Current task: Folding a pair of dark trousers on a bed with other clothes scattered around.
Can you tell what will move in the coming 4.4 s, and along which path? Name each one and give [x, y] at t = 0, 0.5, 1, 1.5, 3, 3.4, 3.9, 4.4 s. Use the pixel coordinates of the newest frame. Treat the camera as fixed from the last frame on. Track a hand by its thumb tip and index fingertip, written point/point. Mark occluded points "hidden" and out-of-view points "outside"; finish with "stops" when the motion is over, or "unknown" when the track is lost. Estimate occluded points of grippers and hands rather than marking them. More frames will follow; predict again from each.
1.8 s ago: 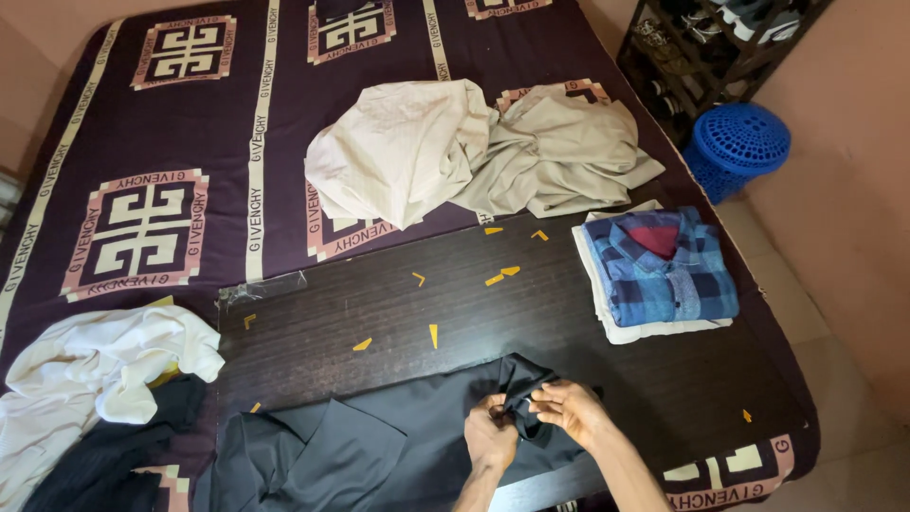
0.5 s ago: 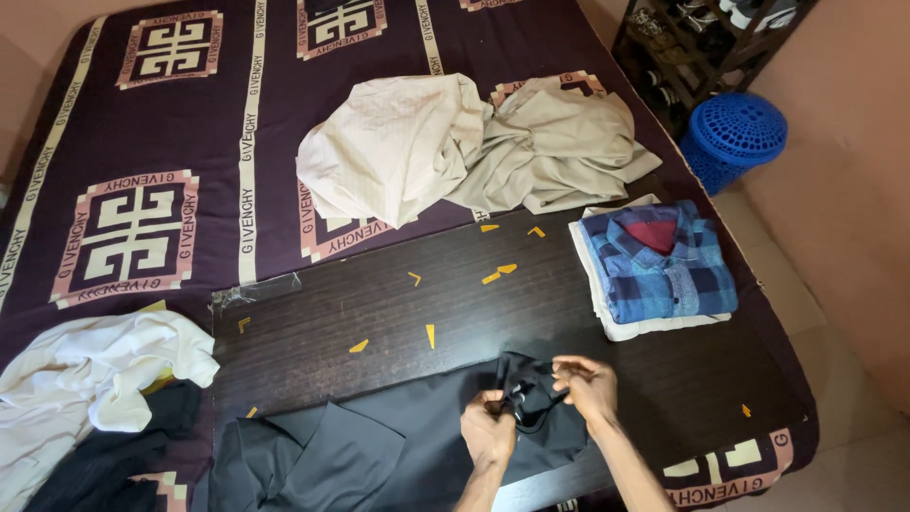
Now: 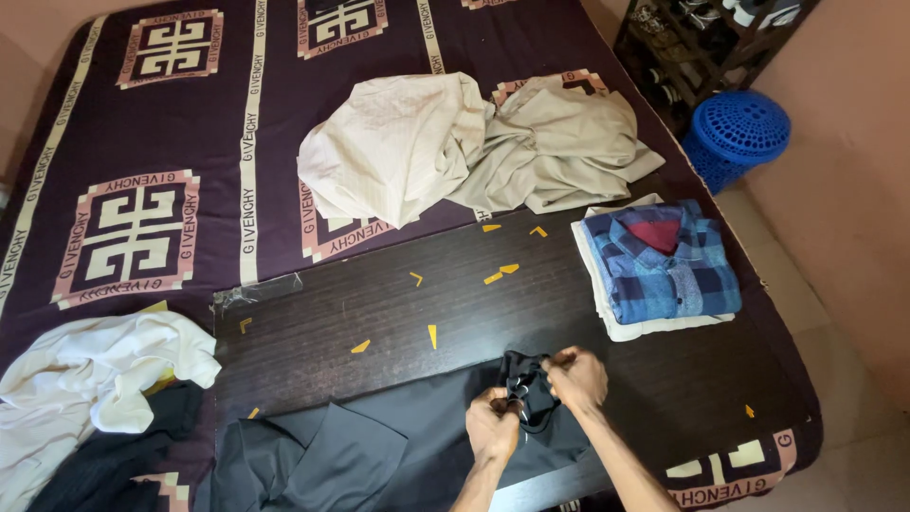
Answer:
dark trousers: [404, 438] [404, 440] [405, 441] [406, 440] [431, 436] [429, 435] [426, 432] [424, 429]
left hand: [518, 403]/[513, 398] [510, 399]/[506, 392] [514, 394]/[511, 393] [516, 383]/[512, 386] [562, 379]/[558, 368] [507, 432]/[505, 418] [472, 449]/[467, 439] [473, 462]/[468, 448]
right hand: [541, 360]/[553, 364] [558, 365]/[556, 355] [559, 370]/[563, 363] [568, 365]/[586, 355] [591, 412]/[596, 405] [601, 417]/[614, 403] [603, 424]/[607, 414] [615, 390]/[635, 391]

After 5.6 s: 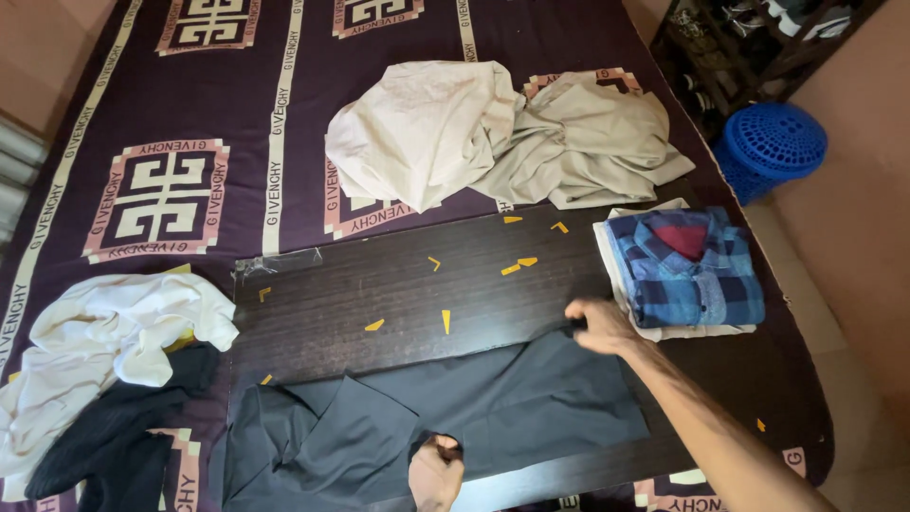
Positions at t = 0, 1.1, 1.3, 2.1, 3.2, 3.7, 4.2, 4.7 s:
dark trousers: [427, 420] [427, 415] [434, 415] [429, 383] [433, 377] [436, 378] [419, 386] [418, 379]
right hand: [585, 329]/[578, 308] [610, 355]/[610, 363] [609, 334]/[612, 342] [598, 314]/[602, 302] [606, 355]/[639, 348] [623, 405]/[643, 409] [552, 409]/[553, 391] [603, 409]/[593, 408]

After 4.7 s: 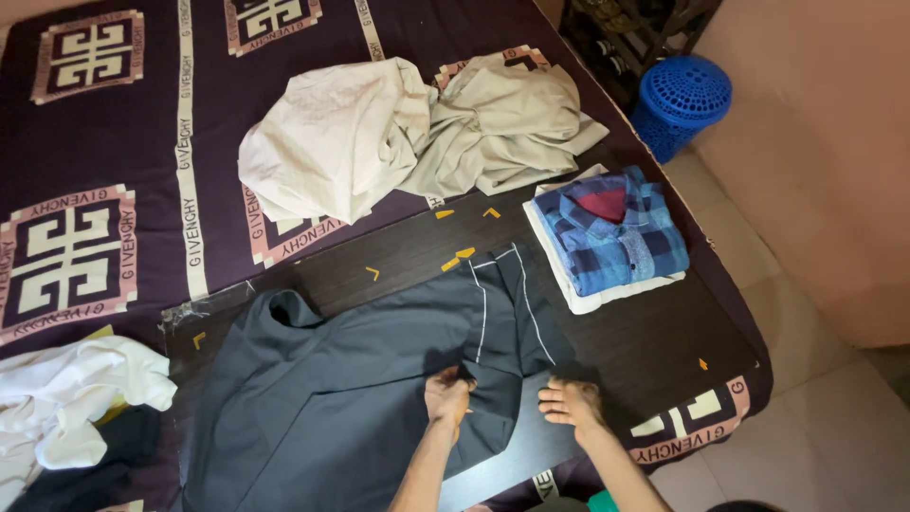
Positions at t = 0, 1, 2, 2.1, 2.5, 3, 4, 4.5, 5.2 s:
dark trousers: [373, 391] [376, 386] [368, 387] [370, 387] [365, 386] [359, 389] [335, 405] [326, 411] [318, 409]
left hand: [469, 381]/[469, 370] [480, 360]/[479, 382] [482, 389]/[486, 393] [478, 390]/[481, 398] [466, 389]/[467, 399] [427, 385]/[432, 398] [380, 417]/[365, 420] [423, 426]/[416, 415] [377, 417]/[373, 415]
right hand: [556, 382]/[547, 383] [507, 384]/[500, 377] [553, 402]/[553, 393] [557, 399]/[552, 392] [539, 404]/[541, 395] [541, 399]/[530, 401] [437, 359]/[455, 355] [408, 372]/[416, 363] [408, 392]/[406, 393]

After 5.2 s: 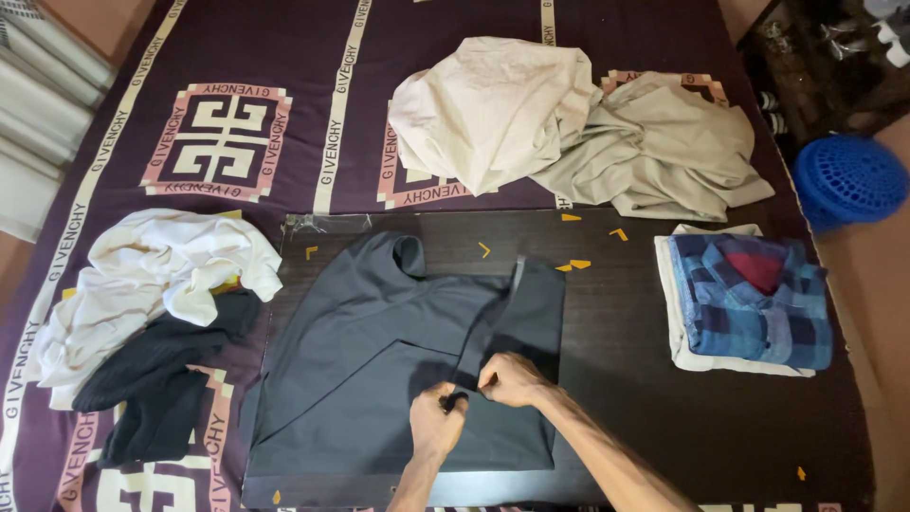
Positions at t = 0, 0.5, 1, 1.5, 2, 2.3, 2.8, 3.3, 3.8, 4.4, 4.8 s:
dark trousers: [405, 367] [404, 370] [405, 369] [408, 372] [404, 372] [405, 375] [412, 372] [456, 376] stops
left hand: [459, 398]/[454, 394] [457, 387]/[450, 383] [447, 386]/[435, 391] [464, 388]/[456, 397] [473, 404]/[480, 401] [483, 411]/[485, 381] [499, 417]/[498, 383] [506, 444]/[486, 390] [505, 447]/[462, 385] stops
right hand: [491, 385]/[487, 385] [481, 400]/[477, 381] [511, 392]/[508, 389] [475, 387]/[482, 390] [469, 381]/[497, 380] [484, 398]/[490, 385] [544, 379]/[550, 376] [671, 408]/[673, 397] [664, 408]/[667, 401] [626, 379]/[648, 354] [631, 383]/[658, 356]

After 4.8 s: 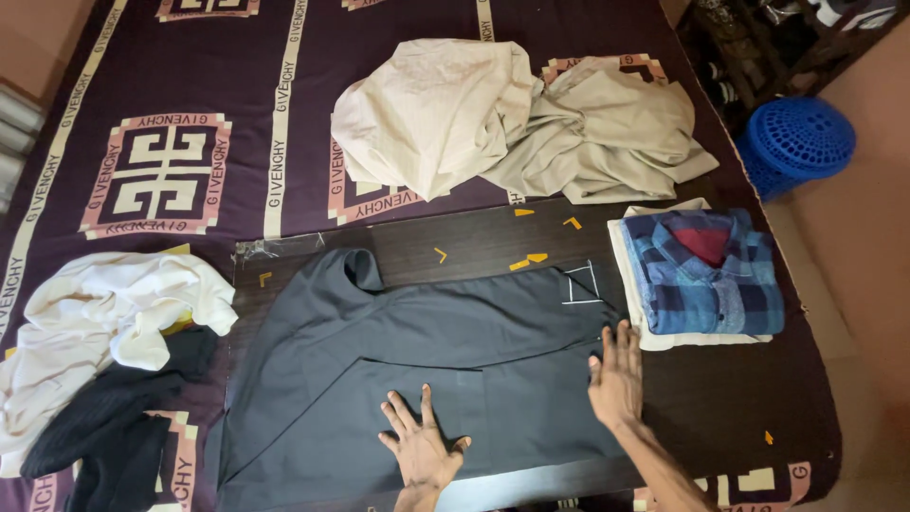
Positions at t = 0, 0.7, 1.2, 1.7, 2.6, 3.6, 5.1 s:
dark trousers: [418, 377] [421, 372] [418, 376] [415, 380] [419, 372] [417, 351] [430, 387]
left hand: [467, 444]/[419, 387] [378, 429]/[321, 410] [374, 432]/[314, 412] [417, 437]/[377, 392] [431, 448]/[389, 378] [349, 368]/[283, 344] [254, 377]/[254, 376]
right hand: [587, 358]/[609, 328] [584, 393]/[611, 356] [581, 392]/[608, 355] [536, 338]/[526, 327] [539, 289]/[552, 251] [515, 303]/[530, 263] [613, 310]/[601, 301]

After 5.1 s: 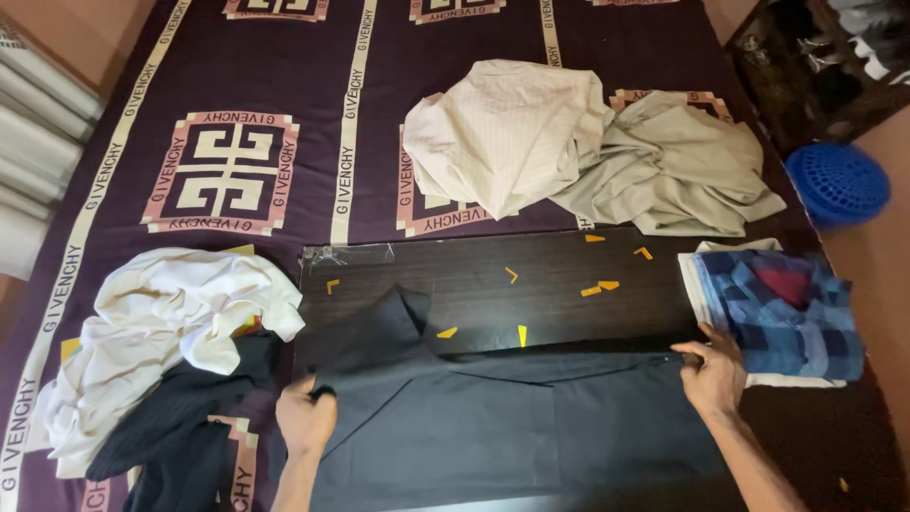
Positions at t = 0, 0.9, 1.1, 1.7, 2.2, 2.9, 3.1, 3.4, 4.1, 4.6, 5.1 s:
dark trousers: [505, 420] [489, 430] [489, 433] [487, 434] [494, 433] [477, 447] [477, 448] [483, 440] [470, 449] [452, 449] [431, 443]
left hand: [327, 393]/[326, 391] [340, 494]/[333, 471] [340, 495]/[332, 473] [354, 489]/[336, 463] [398, 494]/[400, 468] [332, 504]/[331, 483] [302, 442]/[289, 444] [290, 399]/[294, 389] [321, 463]/[296, 434] [323, 483]/[292, 455] [321, 480]/[271, 459]
right hand: [690, 356]/[678, 346] [689, 425]/[675, 413] [695, 430]/[680, 419] [677, 445]/[681, 423] [514, 446]/[509, 438] [410, 480]/[413, 455] [407, 467]/[424, 466] [462, 453]/[470, 441] [456, 468]/[461, 429] [400, 449]/[399, 436] [281, 418]/[303, 415]

